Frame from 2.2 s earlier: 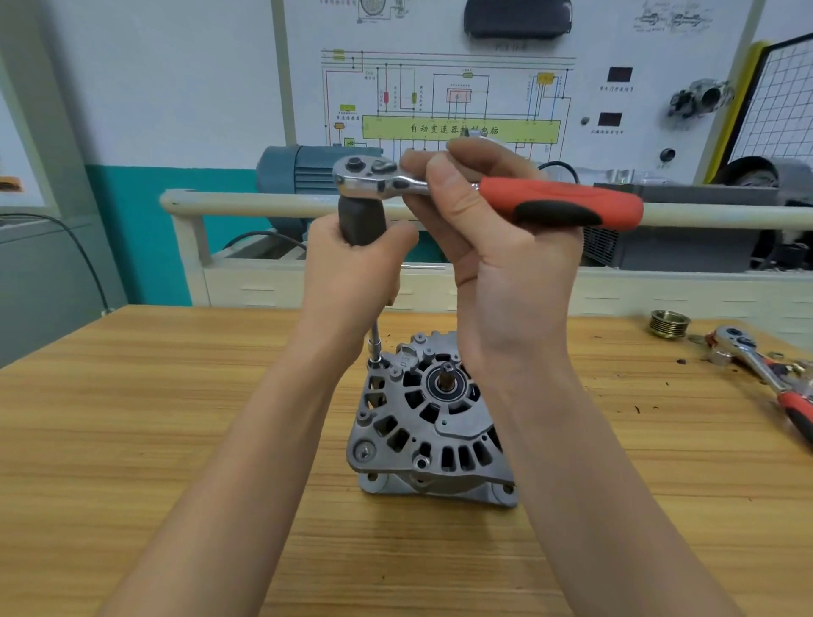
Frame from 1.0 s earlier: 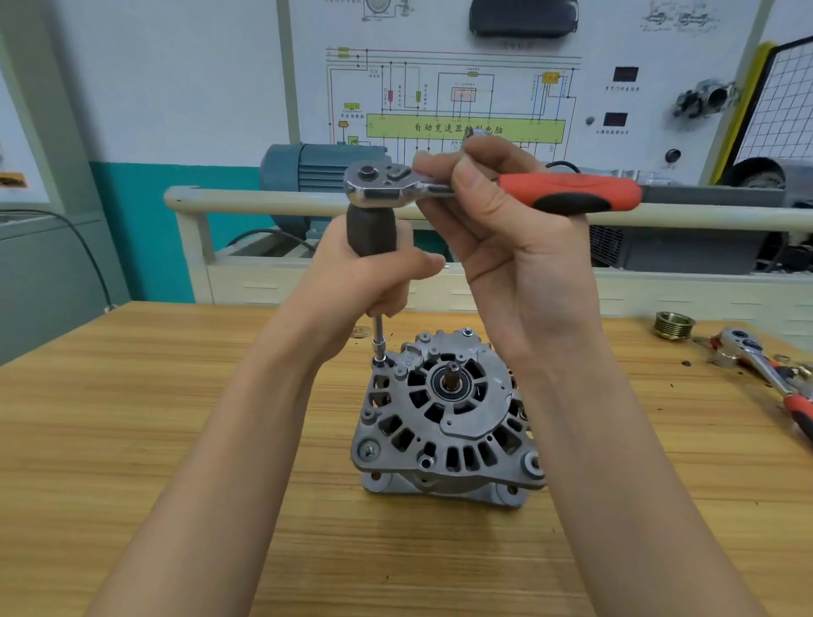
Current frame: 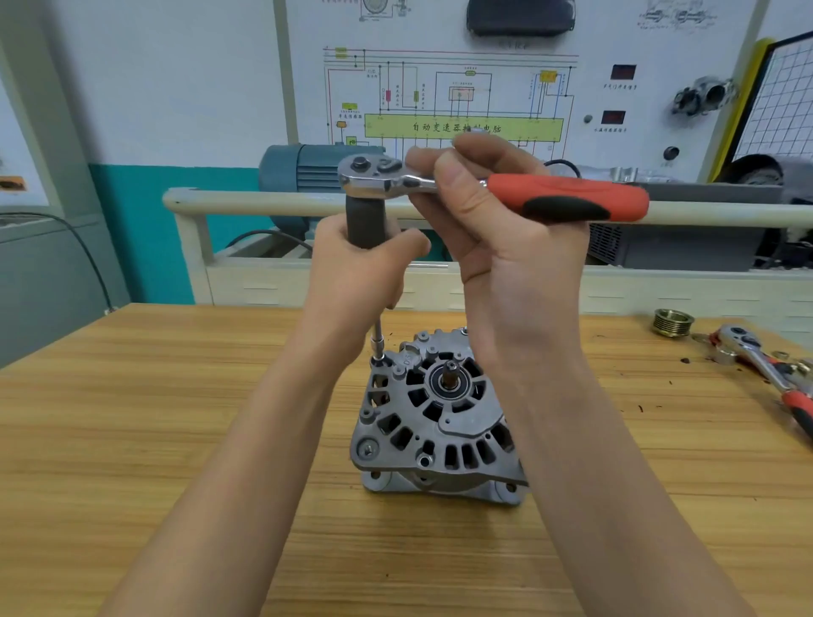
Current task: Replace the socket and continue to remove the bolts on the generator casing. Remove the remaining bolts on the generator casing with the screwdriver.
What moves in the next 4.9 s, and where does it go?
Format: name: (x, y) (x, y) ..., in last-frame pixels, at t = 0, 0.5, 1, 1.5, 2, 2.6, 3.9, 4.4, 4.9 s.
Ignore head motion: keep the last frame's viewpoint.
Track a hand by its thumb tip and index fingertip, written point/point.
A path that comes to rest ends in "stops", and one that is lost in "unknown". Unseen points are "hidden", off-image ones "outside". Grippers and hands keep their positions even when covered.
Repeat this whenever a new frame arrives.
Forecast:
red-handled ratchet with black socket driver: (417, 184) (416, 183) (415, 183) (429, 189) (420, 183) (410, 176) (362, 214) (379, 189) (442, 233)
long silver bolt: (379, 361) (378, 362) (383, 362) (384, 361) (381, 361) (381, 359) (378, 359) (403, 330) (559, 419)
left hand: (424, 242)/(399, 260) (411, 234)/(395, 261) (420, 248)/(385, 269) (443, 285)/(383, 292) (432, 254)/(400, 272) (412, 218)/(384, 251) (334, 246)/(323, 256) (376, 234)/(358, 249) (432, 268)/(419, 277)
right hand: (427, 181)/(451, 160) (423, 184)/(451, 164) (430, 181)/(452, 156) (466, 180)/(464, 158) (434, 177)/(453, 156) (423, 183)/(451, 149) (360, 339)/(362, 335) (414, 310)/(414, 298) (565, 406)/(571, 399)

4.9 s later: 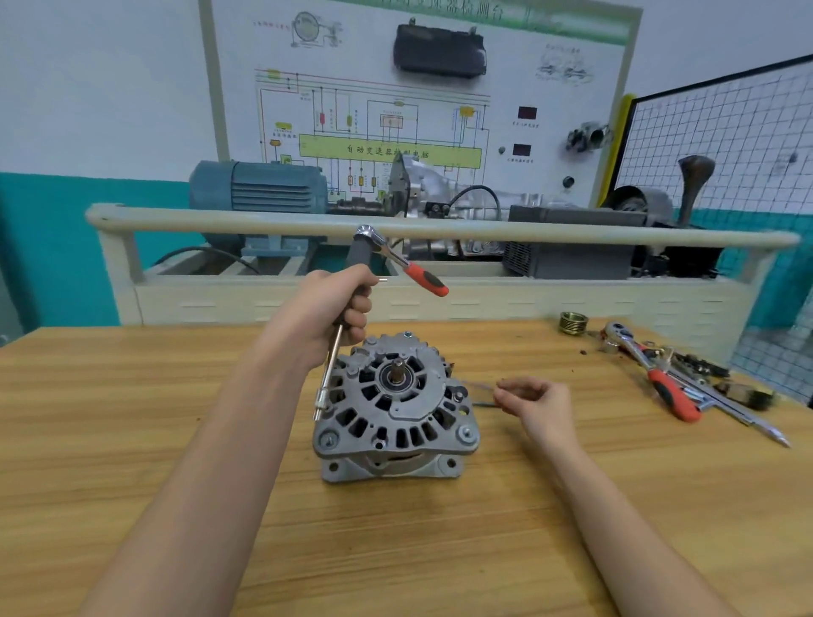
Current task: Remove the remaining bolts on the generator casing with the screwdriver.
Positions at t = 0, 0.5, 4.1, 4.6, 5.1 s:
red-handled ratchet with black socket driver: (386, 252) (396, 254) (402, 223) (438, 241) (420, 240)
silver generator: (395, 410) (395, 410) hidden hidden (318, 408)
long silver bolt: (488, 405) (484, 415) (468, 397) stops
left hand: (378, 281)/(369, 288) (381, 287)/(370, 294) (407, 272)/(380, 306) (428, 291)/(409, 323) (419, 286)/(405, 318)
right hand: (492, 393)/(496, 386) (484, 417)/(481, 406) unknown

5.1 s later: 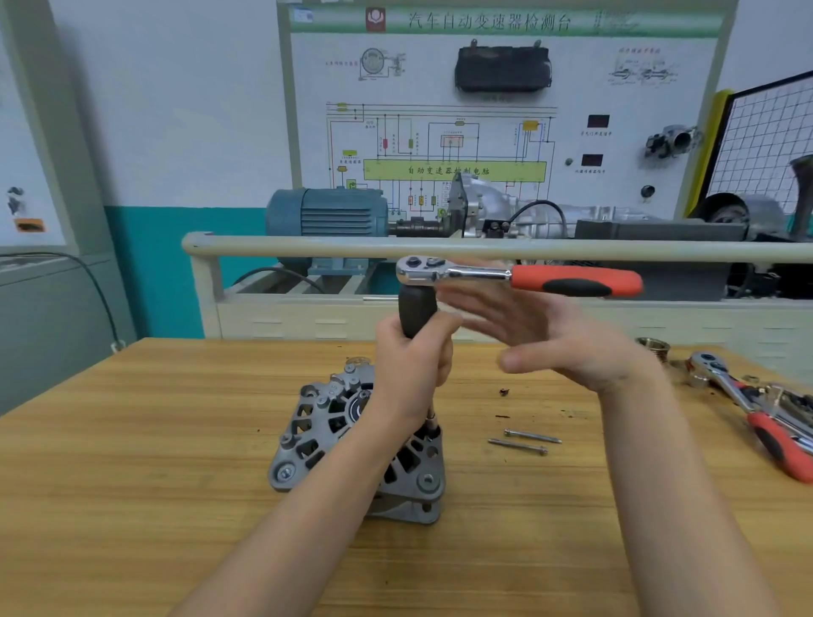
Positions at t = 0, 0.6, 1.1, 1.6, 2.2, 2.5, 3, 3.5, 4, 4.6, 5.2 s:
red-handled ratchet with black socket driver: (460, 271) (455, 272) (450, 272) (437, 269) (471, 284) (455, 279) (456, 277) (467, 289) (458, 276) (456, 278) (446, 277)
left hand: (460, 317)/(443, 352) (458, 318)/(432, 347) (449, 313)/(425, 341) (439, 310)/(419, 341) (484, 333)/(450, 354) (455, 299)/(437, 331) (475, 325)/(431, 344) (484, 355)/(444, 365) (470, 327)/(433, 340) (475, 329)/(433, 342) (466, 335)/(422, 345)
right hand: (471, 368)/(442, 275) (393, 450)/(386, 376) (387, 435)/(383, 369) (434, 409)/(405, 299) (560, 203)/(558, 248) (565, 237)/(577, 299) (544, 215)/(564, 265) (538, 217)/(568, 267) (548, 220)/(568, 276) (548, 219)/(568, 275) (535, 219)/(555, 276)

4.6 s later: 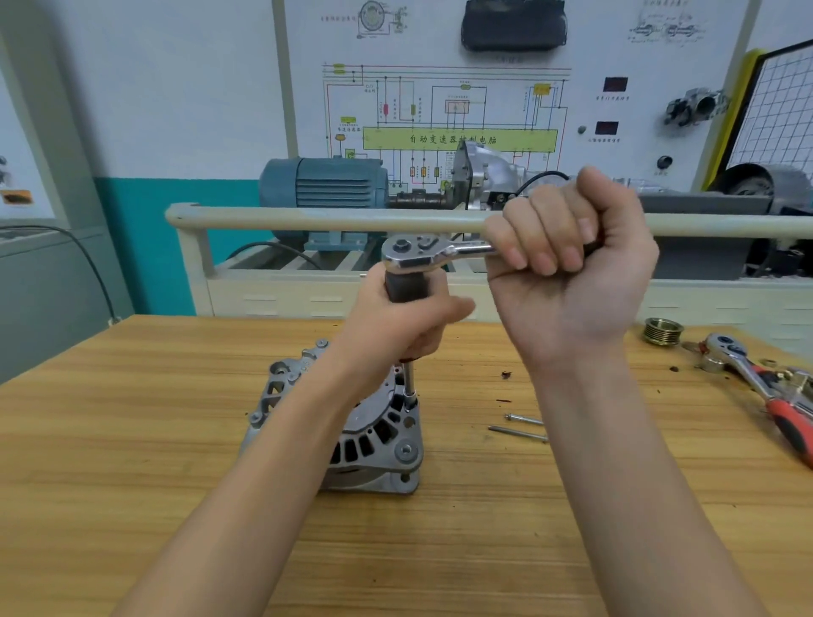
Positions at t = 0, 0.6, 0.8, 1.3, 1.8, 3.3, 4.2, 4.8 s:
red-handled ratchet with black socket driver: (453, 249) (441, 248) (467, 259) (456, 269) (432, 251) (462, 251) (473, 246) (469, 246)
left hand: (475, 310)/(425, 325) (465, 317)/(413, 329) (486, 316)/(433, 338) (473, 348)/(422, 355) (456, 314)/(407, 329) (476, 305)/(436, 329) (485, 330)/(435, 340) (481, 322)/(432, 333)
right hand: (567, 177)/(590, 245) (551, 176)/(573, 247) (560, 186)/(590, 246) (541, 180)/(576, 242) (545, 174)/(567, 251) (569, 180)/(587, 248) (518, 185)/(533, 233) (514, 185)/(527, 232)

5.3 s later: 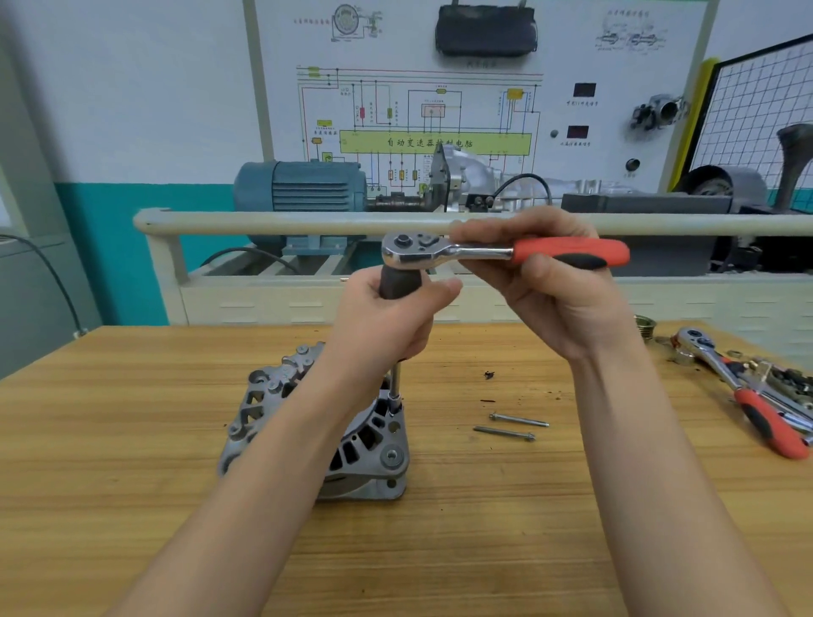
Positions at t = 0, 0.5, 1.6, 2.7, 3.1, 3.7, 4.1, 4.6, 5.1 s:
red-handled ratchet with black socket driver: (457, 252) (434, 250) (437, 247) (421, 243) (417, 249) (426, 247) (437, 245) (420, 238) (434, 244)
left hand: (453, 286)/(416, 316) (453, 317)/(411, 337) (459, 329)/(420, 345) (438, 292)/(397, 319) (442, 305)/(390, 325) (443, 311)/(399, 333) (458, 336)/(418, 353) (434, 304)/(392, 327) (443, 305)/(400, 329)
right hand: (519, 246)/(495, 211) (488, 200)/(445, 185) (487, 212)/(456, 198) (483, 223)/(470, 205) (475, 232)/(462, 213) (476, 220)/(458, 209) (469, 220)/(441, 202) (466, 221)/(448, 188) (484, 228)/(475, 213)

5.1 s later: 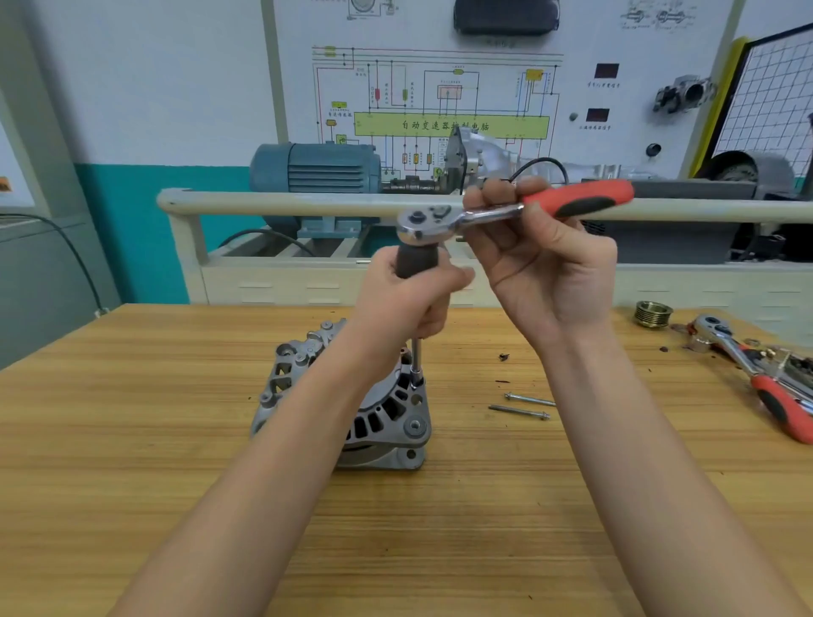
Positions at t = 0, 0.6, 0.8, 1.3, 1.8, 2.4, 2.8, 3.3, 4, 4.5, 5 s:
red-handled ratchet with black socket driver: (466, 218) (456, 216) (460, 219) (451, 214) (446, 210) (465, 215) (472, 218) (456, 211) (459, 218) (453, 222) (485, 227)
left hand: (470, 280)/(431, 301) (462, 267)/(430, 292) (484, 295)/(443, 310) (458, 271)/(424, 293) (454, 272)/(418, 290) (474, 280)/(439, 300) (492, 307)/(446, 320) (469, 286)/(431, 301) (475, 270)/(439, 291) (457, 251)/(424, 277) (495, 293)/(454, 313)
right hand: (518, 202)/(509, 186) (506, 203)/(497, 184) (505, 195)/(479, 177) (495, 201)/(482, 182) (492, 201)/(482, 184) (506, 198)/(492, 185) (498, 196)/(469, 182) (498, 196)/(476, 174) (537, 199)/(501, 186) (527, 214)/(506, 198) (547, 197)/(517, 188)

